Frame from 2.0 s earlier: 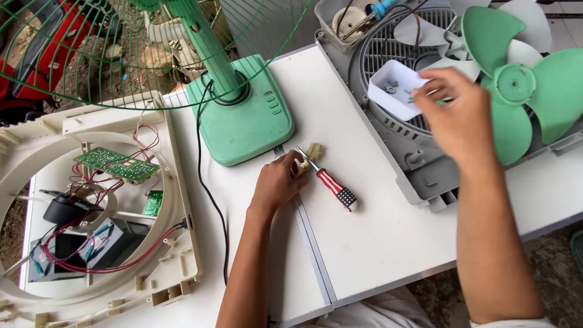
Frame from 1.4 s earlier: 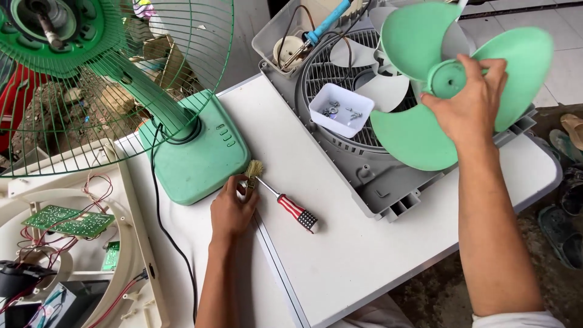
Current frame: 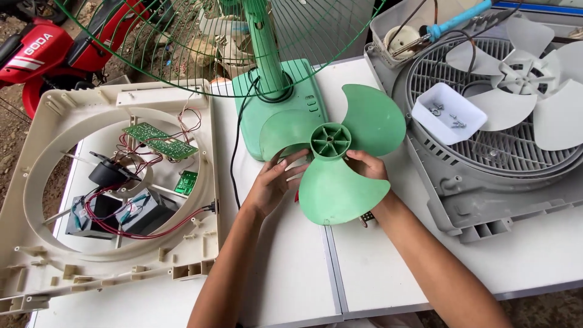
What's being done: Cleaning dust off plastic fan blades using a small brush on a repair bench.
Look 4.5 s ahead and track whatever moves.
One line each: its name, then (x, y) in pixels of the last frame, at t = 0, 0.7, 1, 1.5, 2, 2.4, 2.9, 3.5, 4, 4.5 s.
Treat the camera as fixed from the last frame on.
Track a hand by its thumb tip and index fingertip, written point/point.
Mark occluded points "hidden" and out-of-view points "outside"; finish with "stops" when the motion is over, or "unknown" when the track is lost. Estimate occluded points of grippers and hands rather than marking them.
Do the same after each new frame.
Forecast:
green three-blade fan propeller: (331, 142) (288, 156) (284, 155) (282, 157) (307, 181) (290, 171) (291, 181) (290, 181) (285, 167) (280, 165)
small wooden brush with red tip: hidden (316, 176) (315, 181) (375, 164) (386, 139) (368, 150) (378, 159) (365, 158) (367, 156) (356, 168)
screwdriver with American flag handle: (364, 217) (374, 172) (369, 143) stops
left hand: (286, 159)/(293, 144) (290, 180)/(274, 147) (280, 170)/(268, 143) (281, 166)/(271, 153) (300, 194)/(291, 184) (277, 181)/(276, 161) (272, 182)/(286, 161) (278, 176)/(305, 164) (303, 174)/(304, 151) (299, 173)/(289, 148)
right hand: (348, 153)/(333, 136) (376, 163)/(375, 150) (327, 185)/(313, 176) (366, 165)/(371, 162) (368, 162)/(383, 141) (360, 171)/(363, 155) (378, 161)/(373, 154) (362, 162)/(360, 154) (366, 163)/(360, 152) (354, 172)/(347, 165)

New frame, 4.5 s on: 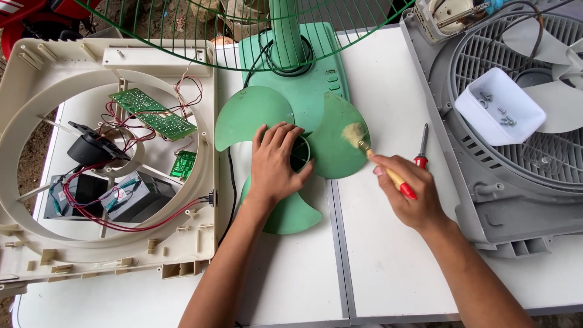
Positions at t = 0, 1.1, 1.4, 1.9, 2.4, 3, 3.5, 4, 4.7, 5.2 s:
green three-blade fan propeller: (291, 153) (294, 157) (297, 162) stops
small wooden brush with red tip: (380, 163) (377, 158) (372, 170) (385, 166) (397, 179) (382, 141) (410, 135) (411, 132) (389, 131) (382, 153)
left hand: (311, 161)/(302, 131) (312, 169)/(308, 135) (315, 176)/(313, 140) (315, 184)/(316, 153) (315, 184)/(319, 155) (316, 184)/(319, 154) (314, 183)/(320, 154) (319, 182)/(320, 154) stops
right hand: (377, 169)/(370, 160) (373, 170)/(365, 160) (371, 176)/(361, 168) (388, 165)/(378, 165) (405, 170)/(387, 179) (379, 142)/(369, 134) (408, 113)/(400, 135) (400, 119)/(403, 141) (377, 130)/(376, 129) (372, 151)/(368, 152)

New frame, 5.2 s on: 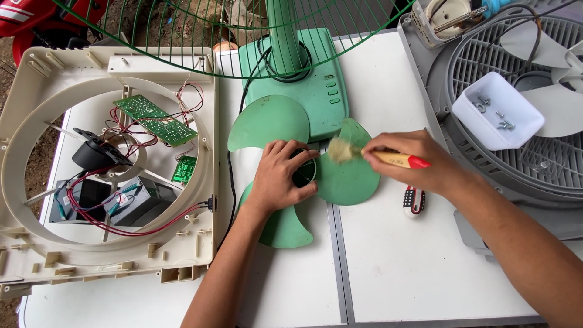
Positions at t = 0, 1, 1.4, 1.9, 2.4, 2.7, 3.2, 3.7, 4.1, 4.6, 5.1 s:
small wooden brush with red tip: (379, 157) (379, 150) (378, 158) (384, 155) (385, 164) (385, 164) (396, 130) (387, 162) (387, 161) (406, 139) (366, 177)
left hand: (317, 184)/(317, 156) (317, 182)/(316, 153) (317, 181)/(315, 152) (314, 175)/(311, 149) stops
right hand: (368, 154)/(365, 156) (368, 146)/(371, 151) (366, 157)/(373, 164) (374, 147)/(381, 157) (378, 161)/(388, 171) (379, 162)/(391, 174) (385, 122)/(387, 133) (382, 162)/(394, 171) (384, 160)/(395, 168) (393, 132)/(398, 145) (361, 179)/(364, 186)

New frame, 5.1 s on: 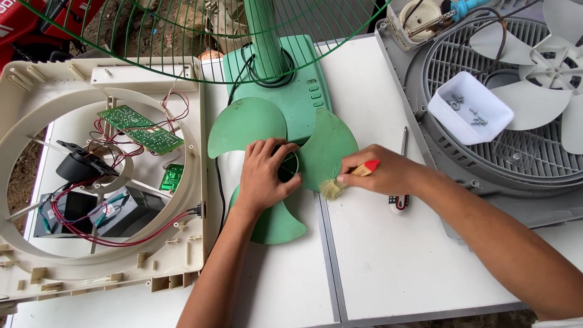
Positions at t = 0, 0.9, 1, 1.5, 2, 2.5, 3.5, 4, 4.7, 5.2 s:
small wooden brush with red tip: (351, 177) (349, 166) (351, 168) (367, 131) (355, 161) (370, 128) (359, 144) (355, 167) (368, 152) (377, 138)
right hand: (346, 179)/(349, 186) (338, 173)/(340, 174) (343, 173)/(347, 175) (356, 129)/(357, 132) (347, 161)/(350, 168) (360, 127)/(360, 130) (349, 144)/(352, 145) (346, 169)/(351, 175) (358, 149)/(367, 163) (364, 128)/(373, 143)

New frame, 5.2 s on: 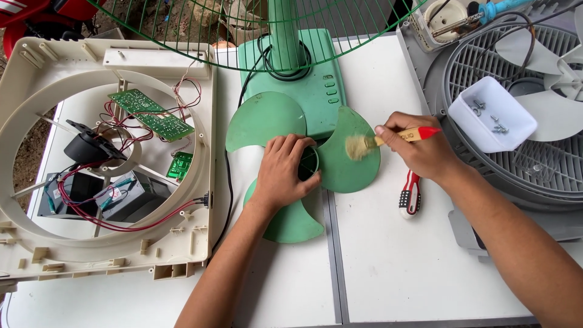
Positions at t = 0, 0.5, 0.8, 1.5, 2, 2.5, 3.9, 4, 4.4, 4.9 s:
small wooden brush with red tip: (393, 139) (400, 139) (402, 135) (397, 154) (372, 156) (355, 187) (386, 159) (396, 142) (400, 131) (375, 152)
left hand: (321, 173)/(313, 145) (320, 174)/(313, 145) (321, 173)/(313, 145) (320, 173)/(312, 144) (306, 170)/(315, 144) (299, 169)/(314, 143) (300, 165)/(315, 143) (299, 164)/(312, 144) (299, 164)/(312, 145) (320, 170)/(314, 144)
right hand: (380, 128)/(387, 145) (387, 125)/(400, 147) (393, 123)/(406, 145) (382, 146)/(387, 162) (357, 151)/(363, 163) (342, 192)/(342, 193) (378, 154)/(391, 163) (384, 133)/(397, 142) (385, 132)/(383, 127) (362, 154)/(364, 159)

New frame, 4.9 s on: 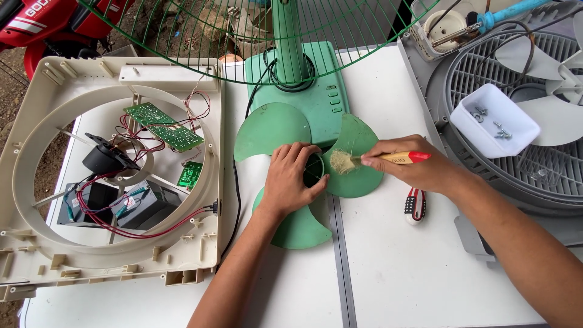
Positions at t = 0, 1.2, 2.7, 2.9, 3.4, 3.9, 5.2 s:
small wooden brush with red tip: (380, 159) (398, 133) (387, 135) (371, 170) (374, 155) (373, 160) (386, 129)
left hand: (326, 177)/(319, 152) (330, 180)/(293, 154) (323, 180)/(325, 157) (323, 178)/(322, 153) (306, 180)/(319, 150) (308, 169)/(318, 147) (320, 170)/(314, 147)
right hand: (366, 162)/(368, 166) (387, 130)/(384, 128) (377, 135)/(371, 129) (362, 172)/(356, 174) (365, 155)/(365, 155) (366, 166)/(366, 169) (377, 134)/(372, 131)

